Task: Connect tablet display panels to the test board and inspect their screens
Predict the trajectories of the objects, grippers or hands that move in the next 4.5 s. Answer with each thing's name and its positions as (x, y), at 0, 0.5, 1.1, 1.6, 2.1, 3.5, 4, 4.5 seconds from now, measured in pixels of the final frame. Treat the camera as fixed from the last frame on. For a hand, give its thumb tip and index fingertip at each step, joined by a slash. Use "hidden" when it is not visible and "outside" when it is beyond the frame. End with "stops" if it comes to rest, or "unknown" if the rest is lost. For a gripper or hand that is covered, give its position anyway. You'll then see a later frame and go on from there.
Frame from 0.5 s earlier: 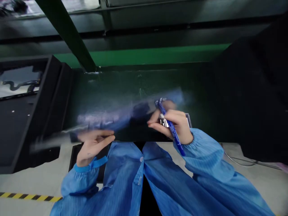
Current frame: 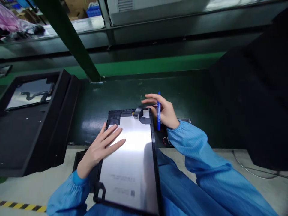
tablet display panel: (128, 159) (128, 130) (128, 128) (123, 129) (119, 130) (118, 59) stops
tablet display panel: (31, 94) (31, 94) (31, 94) (31, 94) (31, 94) (33, 94) (56, 105) (87, 119)
blue marker pen: (159, 112) (174, 130) (154, 139) (174, 108) (173, 107) (159, 131) (156, 137) (165, 136)
orange ribbon cable: (157, 123) (157, 119) (152, 126) (149, 131) (149, 131) (142, 132) (140, 131) (147, 136)
left hand: (112, 143)/(124, 138) (107, 126)/(121, 119) (138, 130)/(137, 132) unknown
right hand: (147, 107)/(148, 96) (155, 120)/(165, 119) (142, 130)/(148, 130) (163, 103)/(167, 100) (160, 104)/(164, 100) (150, 131)/(146, 128) (148, 134)/(146, 128) (152, 129)/(159, 130)

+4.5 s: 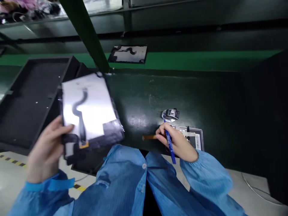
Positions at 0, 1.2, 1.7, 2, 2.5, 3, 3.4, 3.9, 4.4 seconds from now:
tablet display panel: (89, 114) (140, 125) (141, 125) (142, 125) stops
tablet display panel: (108, 133) (122, 109) stops
blue marker pen: (170, 144) (175, 146) (172, 148) (171, 147) stops
orange ribbon cable: (150, 137) (156, 140) (152, 138) (151, 138) (150, 138) (150, 138) (151, 137) stops
left hand: (87, 127)/(83, 118) (136, 119)/(128, 132) (144, 113)/(138, 122) (145, 110)/(145, 114) (142, 113)/(146, 110) (145, 113)/(138, 130) (130, 127)/(137, 148) (131, 124)/(130, 139) (148, 132)/(146, 137)

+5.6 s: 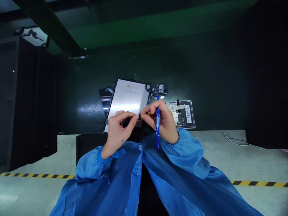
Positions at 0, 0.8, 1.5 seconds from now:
tablet display panel: (129, 107) (129, 108) (121, 107)
blue marker pen: (158, 124) (145, 145) (143, 131)
orange ribbon cable: (142, 116) (151, 108) (151, 108)
left hand: (137, 115)/(139, 120) (109, 123)/(105, 127) (113, 126)/(108, 135)
right hand: (139, 117)/(151, 114) (134, 141)/(139, 142) (119, 123)/(128, 128)

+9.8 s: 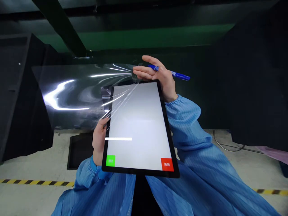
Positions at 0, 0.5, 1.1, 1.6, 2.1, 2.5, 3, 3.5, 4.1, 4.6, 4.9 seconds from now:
tablet display panel: (139, 126) (136, 121) (135, 120) (132, 117) (129, 116) (124, 115) (126, 116) (107, 156) (123, 118) (121, 111) (121, 111)
blue marker pen: (170, 73) (171, 74) (168, 76) (162, 109) (179, 125) (186, 117) (183, 115) (156, 117) (168, 99) (152, 121) (154, 119)
orange ribbon cable: hidden hidden hidden hidden hidden (153, 115) (153, 115) (154, 111) (154, 104) (141, 114) (144, 114)
clear protective film: (86, 95) (97, 91) (88, 93) (131, 115) hidden hidden hidden hidden hidden hidden hidden
left hand: (111, 121)/(109, 119) (111, 119)/(116, 121) (109, 118)/(118, 115) (109, 121)/(119, 112) (105, 122)/(118, 109) (101, 121)/(110, 106) (103, 120)/(112, 111) (108, 123)/(112, 119) (109, 107)/(116, 98) (110, 108)/(124, 95) (130, 108)/(133, 109)
right hand: (159, 63)/(144, 59) (162, 67)/(145, 59) (157, 71)/(143, 59) (143, 100)/(137, 101) (161, 113)/(155, 108) (178, 106)/(175, 105) (176, 105)/(173, 105) (137, 114)/(134, 115) (158, 86)/(156, 84) (135, 120)/(142, 115) (137, 117)/(140, 114)

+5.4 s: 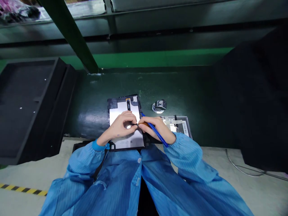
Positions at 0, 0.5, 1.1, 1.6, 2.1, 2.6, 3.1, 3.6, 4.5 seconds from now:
tablet display panel: (126, 122) (127, 124) (126, 82) (127, 54) stops
tablet display panel: (110, 112) (110, 112) (110, 112) (110, 112) (128, 120) (101, 122) (122, 118) stops
blue marker pen: (155, 130) (174, 108) (172, 108) (173, 107) (155, 133) (171, 130) (166, 133) (158, 132) (158, 136)
orange ribbon cable: (144, 124) (148, 126) (148, 126) (148, 126) (139, 131) (159, 121) (147, 122) (140, 125) (140, 128)
left hand: (139, 125)/(135, 129) (112, 144)/(112, 154) (110, 88)/(106, 87) (137, 66)/(138, 57) (128, 143)/(130, 126) (105, 141)/(108, 136) (139, 145)/(144, 166) (131, 120)/(123, 129) (136, 127)/(139, 130)
right hand: (138, 125)/(141, 130) (159, 100)/(159, 97) (159, 98)/(159, 98) (162, 99)/(162, 95) (147, 131)/(147, 128) (154, 125)/(155, 120) (147, 122)/(147, 126) (139, 124)/(140, 126) (140, 127)/(141, 131)

